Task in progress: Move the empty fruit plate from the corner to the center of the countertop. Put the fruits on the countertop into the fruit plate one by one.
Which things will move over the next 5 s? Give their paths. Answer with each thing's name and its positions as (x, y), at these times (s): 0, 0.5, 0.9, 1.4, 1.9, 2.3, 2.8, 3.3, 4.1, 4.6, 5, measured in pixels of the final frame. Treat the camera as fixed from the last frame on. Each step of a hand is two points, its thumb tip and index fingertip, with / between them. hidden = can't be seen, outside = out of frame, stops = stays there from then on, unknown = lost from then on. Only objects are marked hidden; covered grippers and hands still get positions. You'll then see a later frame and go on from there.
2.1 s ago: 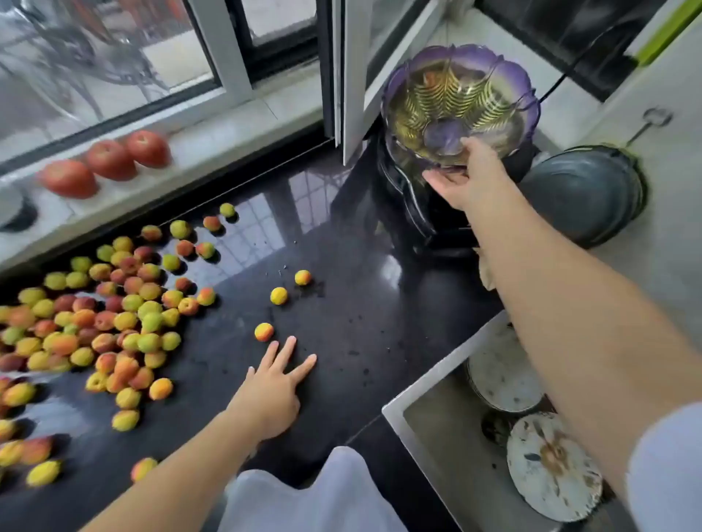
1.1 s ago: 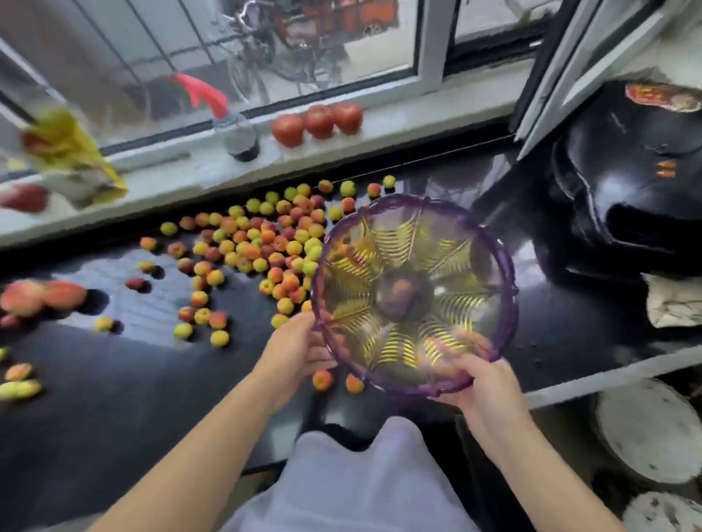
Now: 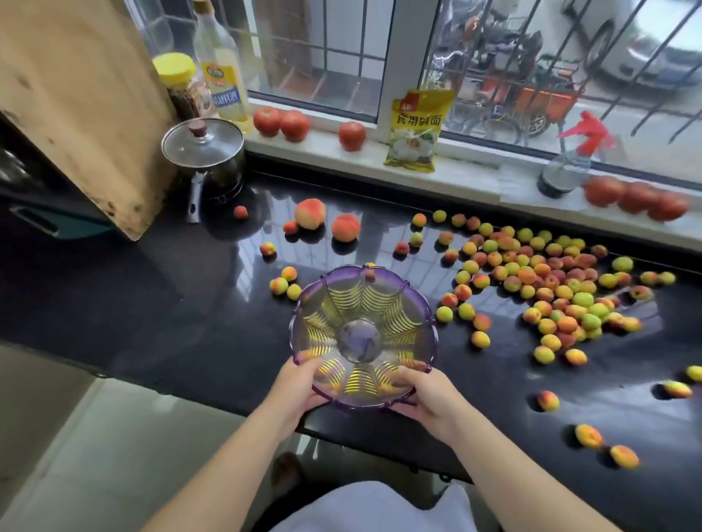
large orange peach: (346, 227) (346, 227) (337, 226) (379, 304) (368, 339) (340, 316) (348, 327) stops
large pink and cream peach: (310, 213) (310, 213) (310, 213) (310, 213) (310, 213) (310, 213) (310, 213) (307, 204) (379, 328) stops
left hand: (322, 358)/(326, 355) (265, 312)/(277, 326) (258, 316)/(270, 329) (267, 313)/(277, 328) (278, 336)/(289, 336) (289, 346)/(296, 323) (296, 315)/(295, 309) (297, 317)/(306, 301) (312, 350)/(312, 338) (305, 341)/(307, 318) (274, 322)/(289, 328)
right hand: (396, 375)/(393, 369) (404, 258)/(402, 248) (329, 242)/(335, 212) (364, 328)/(364, 276) (371, 363)/(356, 320) (330, 339)/(336, 301) (319, 239)/(324, 210) (305, 225)/(307, 192) (376, 345)/(371, 304) (412, 304)/(405, 292) (299, 270)/(284, 267)

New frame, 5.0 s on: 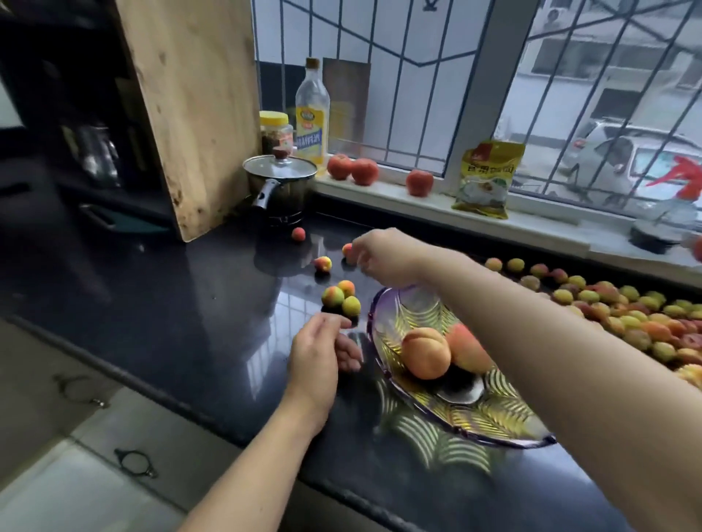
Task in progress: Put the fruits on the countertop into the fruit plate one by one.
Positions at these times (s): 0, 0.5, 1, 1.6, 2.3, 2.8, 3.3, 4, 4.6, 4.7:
small orange apricot: (346, 289) (370, 246) (491, 300) (451, 391) stops
small green and red apricot: (351, 306) (351, 306) (351, 306) (351, 306) (353, 308) (505, 380) (480, 391) stops
plump green apricot: (332, 296) (332, 296) (332, 296) (332, 296) (332, 296) (332, 296) (332, 296) (334, 298) (478, 280) (525, 302)
left hand: (332, 317)/(350, 329) (346, 331)/(356, 339) (375, 325)/(376, 299) (377, 330)/(378, 310) (362, 322)/(371, 351) (374, 323)/(372, 356) (366, 324)/(370, 358) (355, 314)/(362, 348) (373, 326)/(380, 343) (380, 329)/(381, 329)
right hand: (370, 264)/(350, 264) (366, 254)/(367, 246) (482, 307)/(484, 293) (480, 338)/(499, 357) (345, 303)/(357, 300) (504, 396)/(474, 378) (475, 389)/(463, 375) (330, 302)/(324, 282) (477, 282)/(459, 270) (517, 318)/(499, 294)

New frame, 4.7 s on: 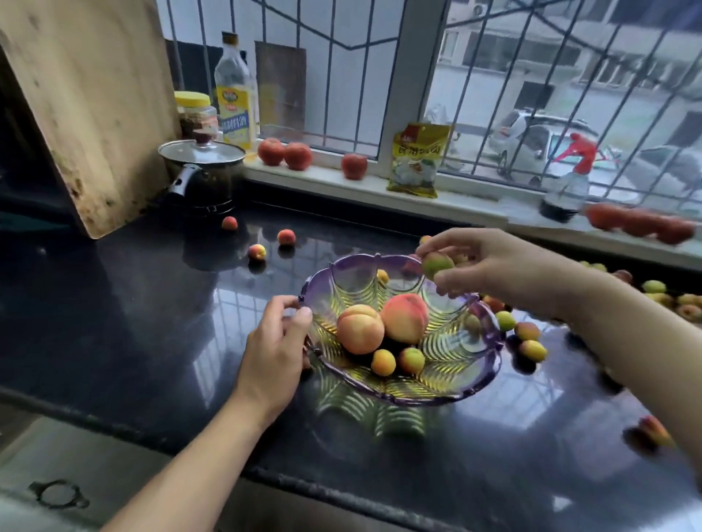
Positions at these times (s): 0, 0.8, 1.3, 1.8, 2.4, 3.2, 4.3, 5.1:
plump green apricot: (437, 265) (428, 350) (421, 347) stops
small red and green apricot: (229, 224) (229, 224) (229, 224) (215, 222) (338, 200) (364, 300) (340, 303) (340, 303)
small red and yellow apricot: (286, 237) (286, 237) (286, 237) (286, 237) (286, 237) (286, 237) (282, 227) (368, 284)
left hand: (305, 307)/(309, 309) (312, 314)/(311, 292) (235, 273)/(244, 281) (197, 277)/(192, 259) (197, 280)/(186, 272) (305, 274)/(319, 294) (266, 251)/(264, 267) (309, 270)/(304, 299)
right hand: (433, 282)/(416, 262) (424, 350)/(432, 335) (369, 239)/(368, 245) (230, 232)/(219, 238) (334, 209)/(325, 200) (375, 300)/(356, 303) (285, 230)/(289, 234) (376, 291)/(370, 286)

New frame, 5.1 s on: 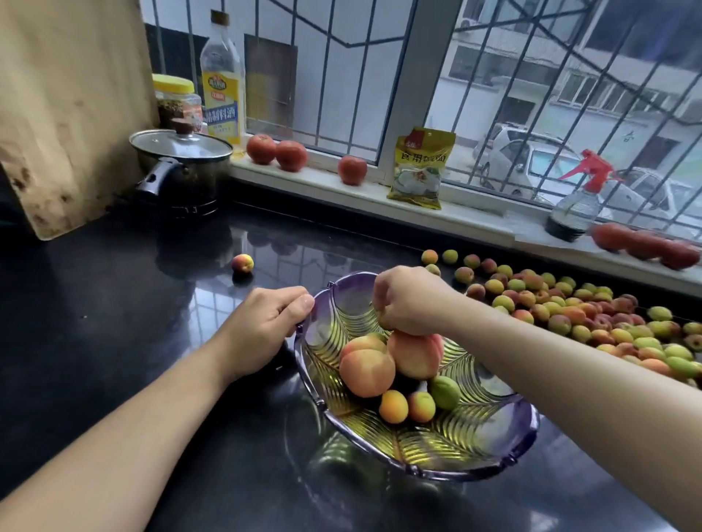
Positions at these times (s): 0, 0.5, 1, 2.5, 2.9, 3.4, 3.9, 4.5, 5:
purple translucent fruit plate: (412, 378) (412, 378) (412, 378) (395, 364) (354, 350) (301, 361) (327, 356) (416, 379) (420, 381)
small red and yellow apricot: (386, 318) (402, 345) stops
small yellow-green blushed apricot: (242, 263) (242, 263) (237, 260) (367, 327) (373, 359) stops
small yellow-green apricot: (383, 298) (383, 298) (383, 298) (383, 298) (383, 298) (379, 303) (525, 323) (496, 380) (474, 378)
left hand: (311, 295)/(302, 328) (305, 288)/(298, 322) (277, 304)/(278, 321) (325, 350)/(333, 316) (278, 378)/(288, 324) (191, 375)/(209, 321) (223, 378)/(244, 328) (352, 405)/(345, 347) (356, 402)/(348, 352)
right hand: (385, 317)/(378, 312) (377, 243)/(379, 248) (233, 272)/(230, 262) (376, 316)/(341, 327) (506, 286)/(484, 275) (375, 321)/(368, 285) (520, 325)/(510, 307) (480, 373)/(489, 367) (488, 374)/(481, 374)

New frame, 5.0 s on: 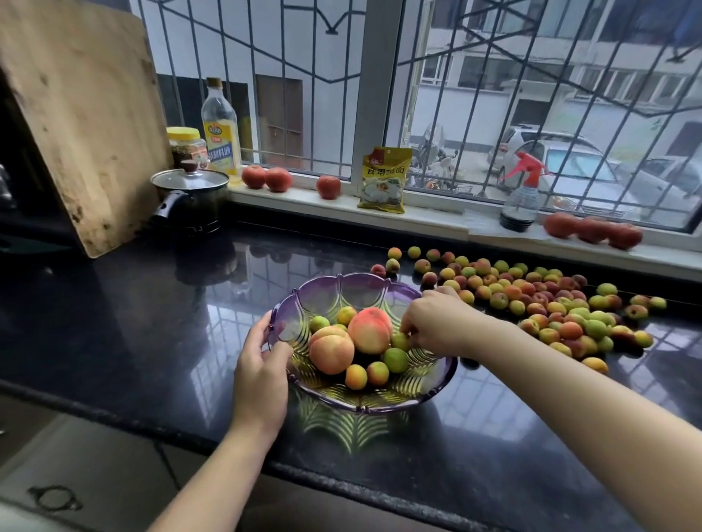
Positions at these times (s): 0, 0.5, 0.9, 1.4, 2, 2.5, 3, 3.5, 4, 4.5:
purple translucent fruit plate: (362, 343) (367, 355) (367, 355) (367, 355) (367, 362) (325, 332) (335, 350) (350, 335) stops
small yellow-green apricot: (403, 339) (378, 313) stops
small dark red and yellow apricot: (377, 271) (377, 271) (372, 264) (390, 285) (363, 295) (332, 270) stops
small green apricot: (393, 265) (393, 265) (393, 265) (393, 265) (393, 265) (393, 265) (391, 253) (376, 268) (358, 282) (356, 285)
left hand: (288, 342)/(288, 313) (270, 312)/(262, 290) (272, 307)/(261, 284) (268, 301)/(264, 303) (327, 285)/(352, 283) (276, 277)/(314, 265) (278, 281)/(309, 267) (299, 272)/(326, 252) stops
right hand: (412, 334)/(410, 336) (405, 269)/(392, 268) (369, 269)/(365, 268) (395, 288)/(370, 283) (390, 301)/(345, 298) (419, 267)/(405, 262) (389, 252)/(383, 246) (376, 270)/(360, 263) (362, 282)/(343, 273) (399, 237)/(381, 223)

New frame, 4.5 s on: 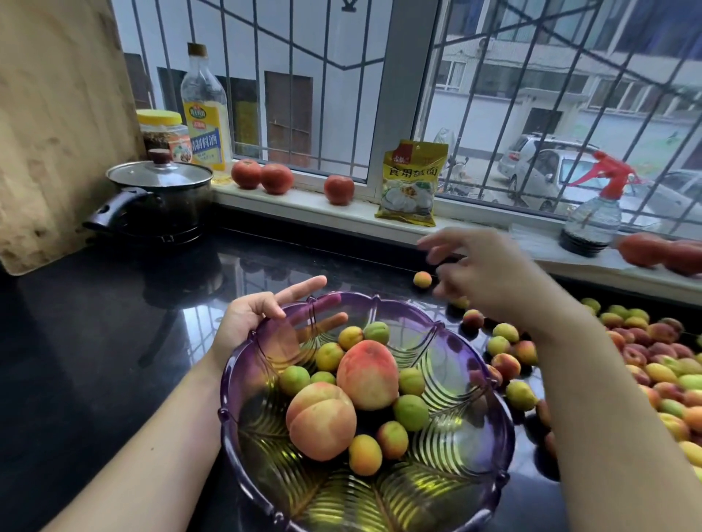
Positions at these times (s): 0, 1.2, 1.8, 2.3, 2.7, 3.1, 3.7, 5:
small yellow-orange apricot: (422, 280) (436, 297) (404, 354) (406, 352) (414, 329) (400, 348) stops
small greenish yellow apricot: (448, 278) (448, 278) (448, 278) (448, 278) (448, 278) (448, 278) (442, 275) (444, 336)
right hand: (444, 266)/(417, 244) (432, 310)/(425, 292) (409, 346)/(394, 338) (403, 347)/(399, 339) (409, 342)/(399, 320) (398, 352)/(391, 333) (442, 277)/(433, 268) (432, 336)/(423, 330)

